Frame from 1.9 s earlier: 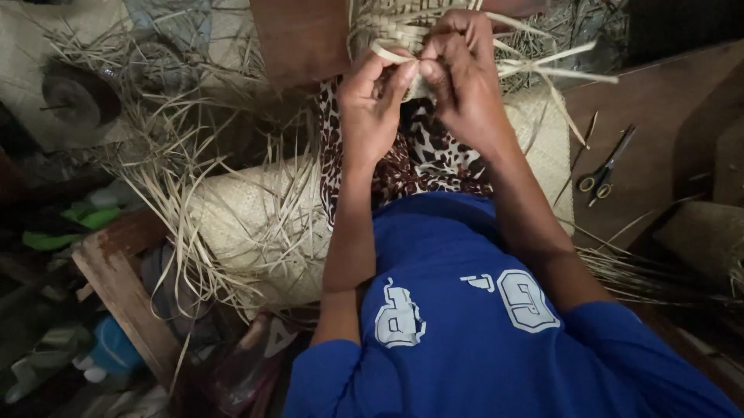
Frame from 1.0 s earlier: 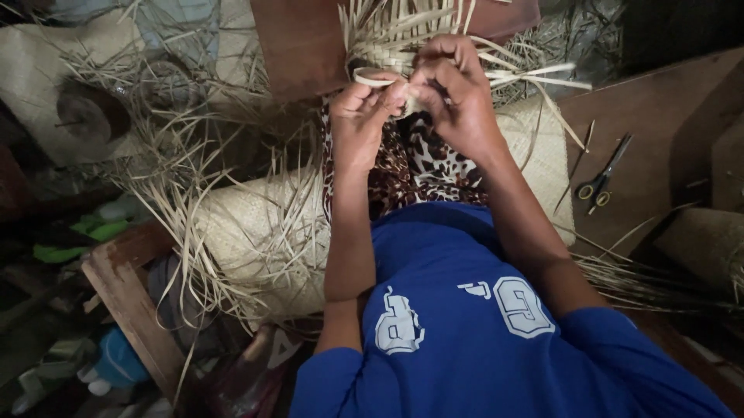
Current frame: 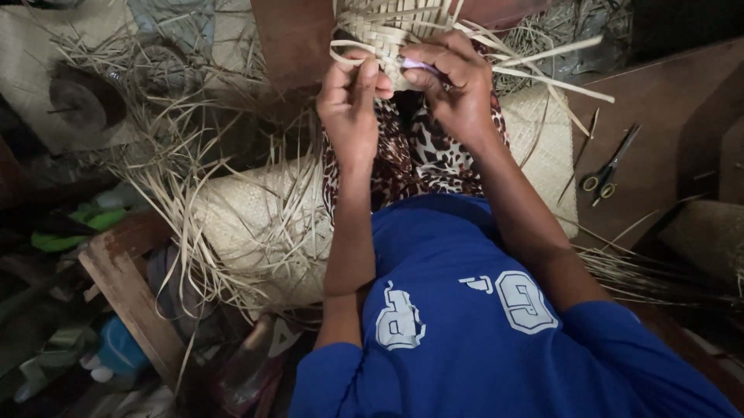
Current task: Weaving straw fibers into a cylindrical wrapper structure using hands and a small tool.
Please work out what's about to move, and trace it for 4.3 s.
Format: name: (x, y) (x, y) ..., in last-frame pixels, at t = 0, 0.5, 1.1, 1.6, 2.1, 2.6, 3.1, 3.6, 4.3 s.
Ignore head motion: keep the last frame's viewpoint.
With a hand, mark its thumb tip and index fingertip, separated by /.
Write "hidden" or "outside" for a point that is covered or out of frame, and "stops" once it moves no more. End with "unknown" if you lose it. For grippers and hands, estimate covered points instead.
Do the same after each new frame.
small purple-handled tool: (415, 64) (406, 69) (408, 69) (406, 72) (402, 67) (402, 68) (400, 73) (399, 70) (393, 72)
left hand: (376, 68)/(371, 53) (353, 74)/(344, 69) (341, 82)/(341, 56) (362, 89)/(377, 77) (369, 69)/(364, 62) (364, 70)/(359, 66) (366, 71)/(357, 61) (366, 69)/(353, 49) (372, 68)/(368, 56)
right hand: (403, 76)/(403, 52) (394, 78)/(396, 58) (399, 73)/(397, 57) (397, 77)/(395, 62) (394, 73)/(391, 57) (391, 74)/(391, 55) (391, 75)/(389, 59) stops

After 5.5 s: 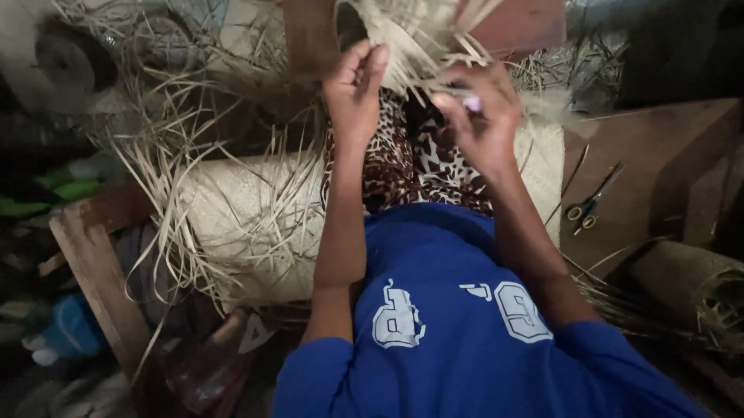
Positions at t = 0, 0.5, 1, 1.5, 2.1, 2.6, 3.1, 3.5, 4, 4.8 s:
woven straw cylinder: (398, 35) (426, 36) (432, 37) (437, 45) (448, 42) (470, 52) (481, 87) (465, 29) (474, 11) (493, 26)
small purple-handled tool: (467, 101) (448, 83) (447, 98) (442, 147) (448, 191) (547, 104) (570, 75) (628, 59) (482, 78) hidden
left hand: (386, 59)/(379, 43) (404, 63)/(399, 45) (418, 73)/(414, 62) (415, 73)/(409, 56) (416, 71)/(409, 47) (469, 116)/(484, 97) (427, 60)/(435, 27) (388, 25)/outside (443, 54)/(433, 34) (420, 33)/(410, 7)
right hand: (438, 94)/(442, 77) (429, 76)/(434, 69) (426, 71)/(424, 72) (446, 119)/(429, 118) (437, 159)/(443, 172) (527, 69)/(549, 35) (515, 54)/(549, 23) (615, 72)/(601, 57) (466, 82)/(484, 46) (469, 87)/(471, 55)

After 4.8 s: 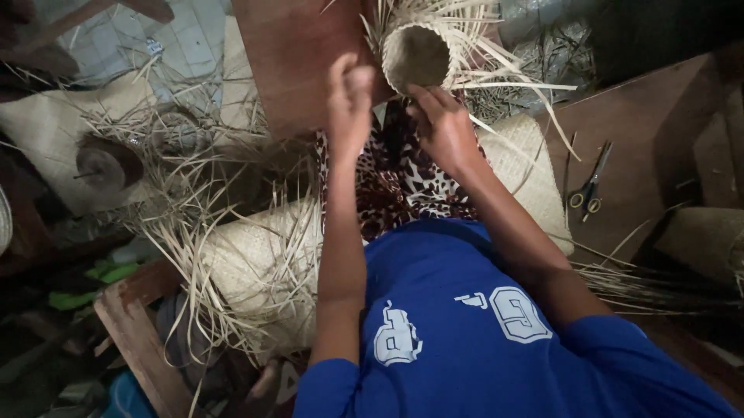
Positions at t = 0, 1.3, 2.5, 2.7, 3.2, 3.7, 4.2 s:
woven straw cylinder: (421, 56) (419, 57) (398, 54) (338, 37) (362, 66) (371, 71) (372, 69)
left hand: (362, 78)/(351, 58) (389, 67)/(389, 63) (339, 66)/(344, 63) (311, 67)/(310, 65) (345, 98)/(340, 93) (356, 98)/(351, 101) (378, 113)/(375, 128)
right hand: (417, 111)/(409, 84) (413, 69)/(407, 89) (421, 163)/(406, 146) (560, 140)/(566, 127) (582, 207)/(596, 200) (582, 203)/(594, 200) (593, 202)/(600, 208)

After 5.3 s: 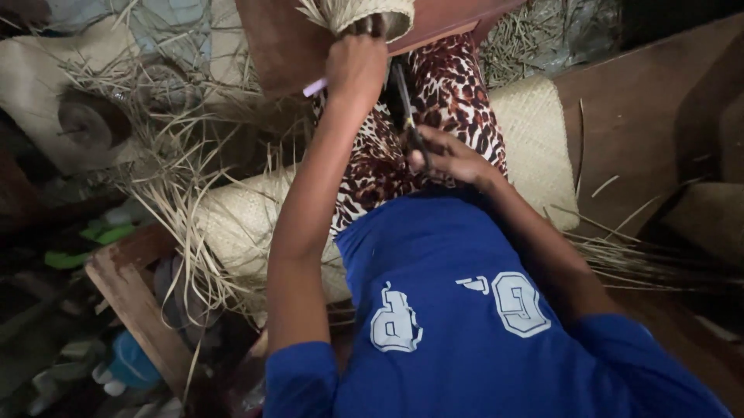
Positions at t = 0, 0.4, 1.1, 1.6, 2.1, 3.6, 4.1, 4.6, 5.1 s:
woven straw cylinder: (372, 16) (359, 20) (366, 23) (379, 25) (387, 25) (379, 25) (379, 26) (379, 26) (393, 29)
small purple-handled tool: (315, 87) (311, 84) hidden hidden hidden (329, 97) (328, 94) (325, 100) (400, 125)
black and yellow scissors: (409, 120) (406, 103) (407, 95) (405, 81) (407, 82) (410, 81) (408, 76) (422, 101) (611, 169)
left hand: (365, 51)/(365, 50) (357, 52)/(359, 53) (376, 54)/(379, 42) (381, 65)/(389, 60) (378, 64)/(384, 55) (377, 60)/(381, 70) (378, 61)/(380, 76) (376, 67)/(381, 68) (457, 125)/(452, 139)
right hand: (412, 158)/(398, 139) (408, 131)/(393, 118) (423, 112)/(391, 119) (415, 102)/(403, 113) (412, 109)/(396, 103) (420, 99)/(394, 105) (417, 99)/(400, 102) (431, 136)/(414, 123) (602, 188)/(618, 186)

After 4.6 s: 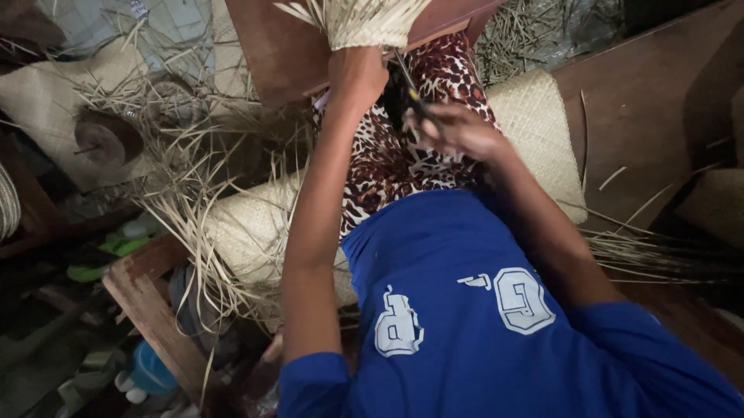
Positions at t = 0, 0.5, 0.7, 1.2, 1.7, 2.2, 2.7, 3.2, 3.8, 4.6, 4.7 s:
woven straw cylinder: (370, 23) (382, 26) (382, 26) (382, 26) (382, 26) outside (401, 49) (425, 68) (420, 81) (404, 96) (410, 95)
small purple-handled tool: (321, 101) (397, 122) (432, 131) (534, 159) (492, 79) (418, 68) (556, 135) (513, 180) (511, 188) (457, 83) (456, 75)
black and yellow scissors: (415, 98) (620, 155) (617, 158) (604, 171) stops
left hand: (371, 64)/(376, 65) (454, 119)/(450, 134) (527, 137)/(509, 146) (551, 111)/(578, 93) (295, 158)/(293, 151) (378, 32)/(377, 30) (377, 99)/(404, 89) (393, 153)/(411, 129) (404, 162)/(414, 135) (400, 99)/(394, 65) (400, 107)/(396, 73)
right hand: (429, 132)/(411, 119) (611, 175)/(628, 172) (619, 178)/(637, 183) (515, 173)/(513, 159) (468, 78)/(467, 66) (398, 64)/(404, 57) (487, 88)/(487, 62) (482, 115)/(480, 116) (482, 129)/(477, 134) (425, 111)/(432, 77) (430, 106)/(432, 76)

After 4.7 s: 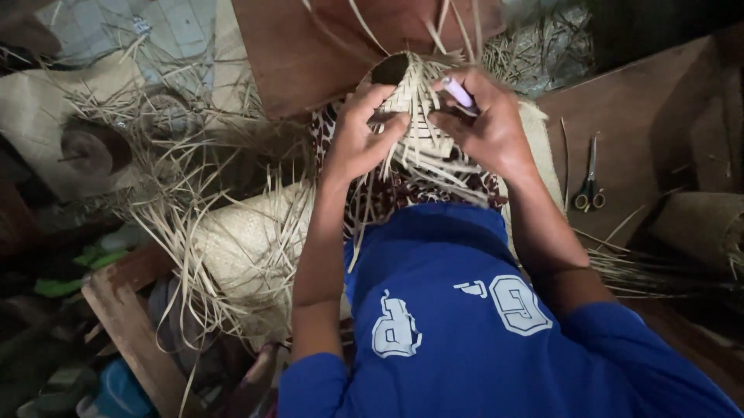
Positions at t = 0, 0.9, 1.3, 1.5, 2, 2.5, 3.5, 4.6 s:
woven straw cylinder: (416, 107) (428, 116) (430, 114) (428, 113) (431, 118) (440, 103) (435, 121) (436, 127)
small purple-handled tool: (458, 92) (466, 82) (481, 85) (467, 86) (476, 69) (498, 68) (509, 69) (503, 78)
left hand: (405, 119)/(403, 88) (413, 119)/(403, 133) (411, 104)/(408, 119) (420, 107)/(417, 114) (413, 84)/(427, 70) (429, 89)/(431, 82) (372, 100)/(389, 93) (423, 111)/(423, 102)
right hand: (433, 119)/(437, 91) (448, 100)/(446, 95) (450, 98)/(451, 74) (438, 113)/(439, 63) (453, 98)/(461, 95) (469, 91)/(478, 91) (482, 95)/(481, 87) (472, 103)/(474, 98)

